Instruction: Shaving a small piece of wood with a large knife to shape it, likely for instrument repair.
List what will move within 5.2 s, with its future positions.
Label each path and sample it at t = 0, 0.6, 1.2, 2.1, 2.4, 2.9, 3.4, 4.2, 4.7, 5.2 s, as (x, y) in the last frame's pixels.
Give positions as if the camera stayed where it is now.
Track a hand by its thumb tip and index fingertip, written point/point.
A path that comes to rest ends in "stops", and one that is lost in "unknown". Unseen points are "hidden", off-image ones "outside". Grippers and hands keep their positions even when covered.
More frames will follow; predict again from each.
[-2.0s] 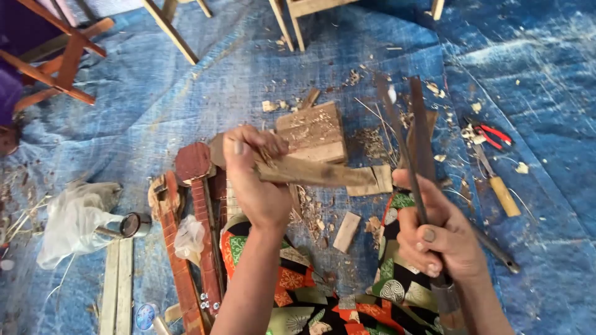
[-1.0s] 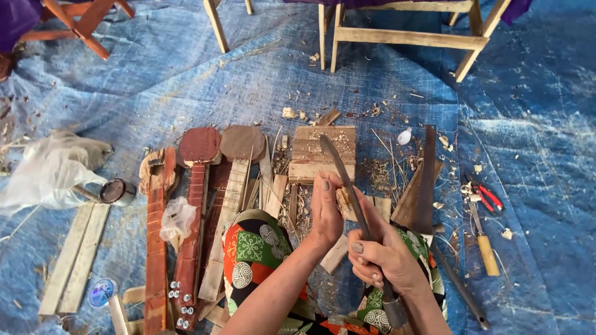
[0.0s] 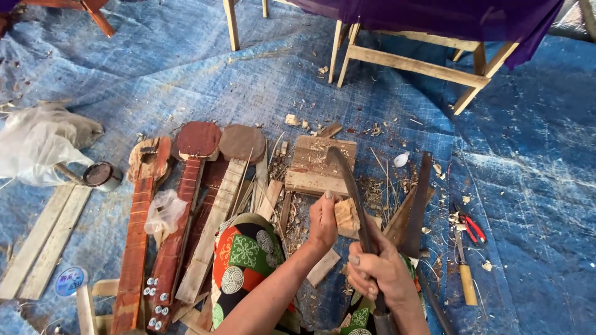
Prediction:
large curved billhook knife: (360, 221) (361, 220) (356, 218) (341, 233) (331, 243) (334, 243) (321, 256) (337, 244) (335, 259) (348, 239)
notched wooden stick: (346, 216) (341, 209) (337, 217) (324, 237) (318, 229) (320, 232) (315, 224) (325, 235) (331, 231) (326, 225)
left hand: (329, 194)/(341, 209) (324, 187)/(330, 194) (351, 146)/(338, 168) (335, 251)/(319, 220) (324, 250)/(308, 217) (324, 250)/(310, 220) (311, 241)/(297, 231) (328, 257)/(312, 237) (331, 250)/(317, 233) (327, 242)/(314, 228)
right hand: (354, 260)/(352, 205) (352, 258)/(350, 205) (348, 263)/(351, 211) (342, 278)/(327, 238) (335, 293)/(325, 214) (336, 284)/(320, 232) (314, 273)/(327, 228) (341, 289)/(325, 229) (333, 283)/(344, 216) (352, 300)/(355, 215)

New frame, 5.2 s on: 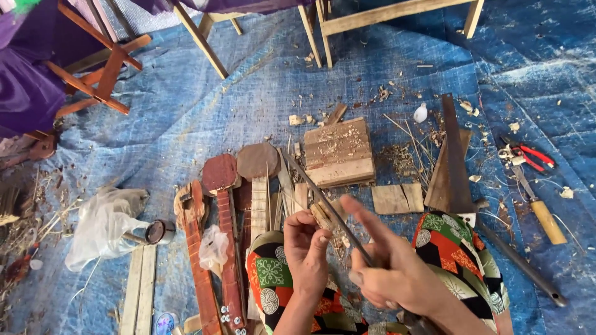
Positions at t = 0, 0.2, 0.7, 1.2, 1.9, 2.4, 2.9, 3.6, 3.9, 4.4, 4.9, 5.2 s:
large curved billhook knife: (341, 224) (338, 233) (342, 225) (354, 230) (343, 229) (345, 227) (338, 234) (339, 242) (346, 231) (348, 231) (340, 237) (349, 234)
left hand: (328, 232)/(313, 221) (332, 235)/(316, 225) (329, 230)/(315, 220) (327, 237)/(312, 226) (333, 238)/(318, 229) (335, 237)/(320, 227) (333, 242)/(320, 232) (335, 244)/(320, 235) (334, 237)/(320, 228) (332, 236)/(317, 228) (332, 239)/(318, 233) (335, 236)/(322, 229)
right hand: (359, 283)/(342, 198) (342, 269)/(340, 201) (361, 283)/(340, 200) (355, 261)/(345, 207) (357, 276)/(338, 209) (356, 269)/(335, 212) (347, 271)/(336, 215) (347, 275)/(333, 219) (371, 279)/(349, 224) (330, 265)/(321, 189) (344, 272)/(333, 212) (356, 272)/(337, 215)

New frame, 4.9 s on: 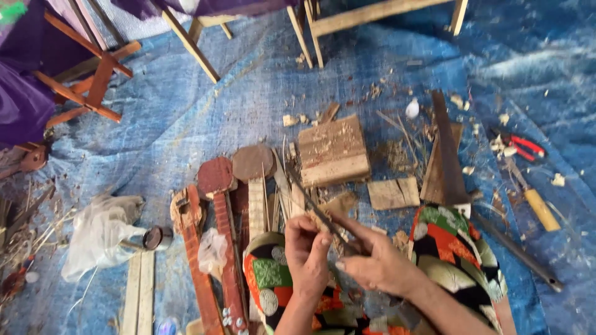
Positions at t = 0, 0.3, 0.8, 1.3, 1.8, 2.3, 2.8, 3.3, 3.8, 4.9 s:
large curved billhook knife: (335, 233) (344, 229) (347, 229) (339, 230) (353, 232) (345, 226) (341, 235) (356, 226) (347, 226) (350, 231)
right hand: (341, 267)/(328, 208) (352, 266)/(332, 211) (355, 263)/(331, 220) (348, 267)/(334, 212) (376, 293)/(348, 206) (361, 268)/(335, 220) (346, 268)/(333, 210) (366, 276)/(341, 205) (362, 268)/(337, 217) (363, 273)/(335, 215)

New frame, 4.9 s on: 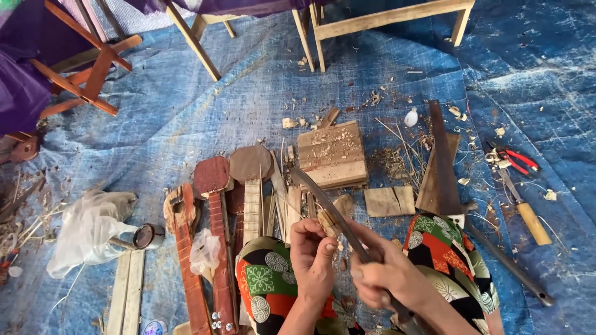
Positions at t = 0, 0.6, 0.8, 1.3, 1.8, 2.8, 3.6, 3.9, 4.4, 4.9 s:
large curved billhook knife: (349, 234) (344, 229) (348, 230) (355, 232) (356, 231) (373, 238) (344, 311) (343, 315) (358, 310) (372, 264)
notched wooden stick: (331, 220) (330, 222) (329, 217) (330, 220) (336, 215) (338, 215) (296, 192) (274, 194) (294, 192) (322, 172)
left hand: (334, 240)/(321, 231) (336, 238)/(323, 230) (333, 237)/(319, 227) (337, 236)/(324, 228) (342, 236)/(328, 226) (345, 236)/(326, 214) (278, 174)/(274, 162) (253, 176)/(249, 167) (283, 185)/(281, 172) (322, 170)/(315, 160)
right hand: (361, 278)/(335, 218) (363, 265)/(346, 236) (365, 284)/(345, 205) (360, 265)/(336, 217) (351, 266)/(342, 210) (364, 261)/(340, 221) (392, 300)/(398, 257) (378, 319)/(379, 289) (369, 304)/(376, 282) (434, 250)/(467, 253)

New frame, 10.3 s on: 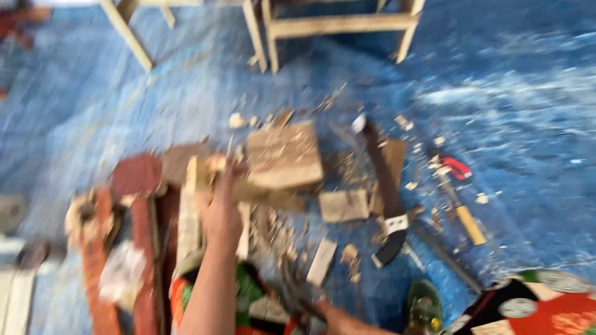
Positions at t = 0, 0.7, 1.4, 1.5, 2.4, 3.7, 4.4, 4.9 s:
large curved billhook knife: hidden (310, 252) (259, 259) (259, 259) (342, 250) (541, 40) (459, 148) (430, 170)
notched wooden stick: (244, 189) (223, 185) (220, 186) (219, 185) (251, 187) (359, 148) (360, 154) (366, 158)
left hand: (232, 171)/(233, 162) (215, 168)/(212, 160) (228, 175)/(228, 168) (229, 173)/(230, 166) (248, 179)/(245, 170) (372, 145)/(363, 139) (368, 168)/(355, 142) (358, 170)/(347, 157)

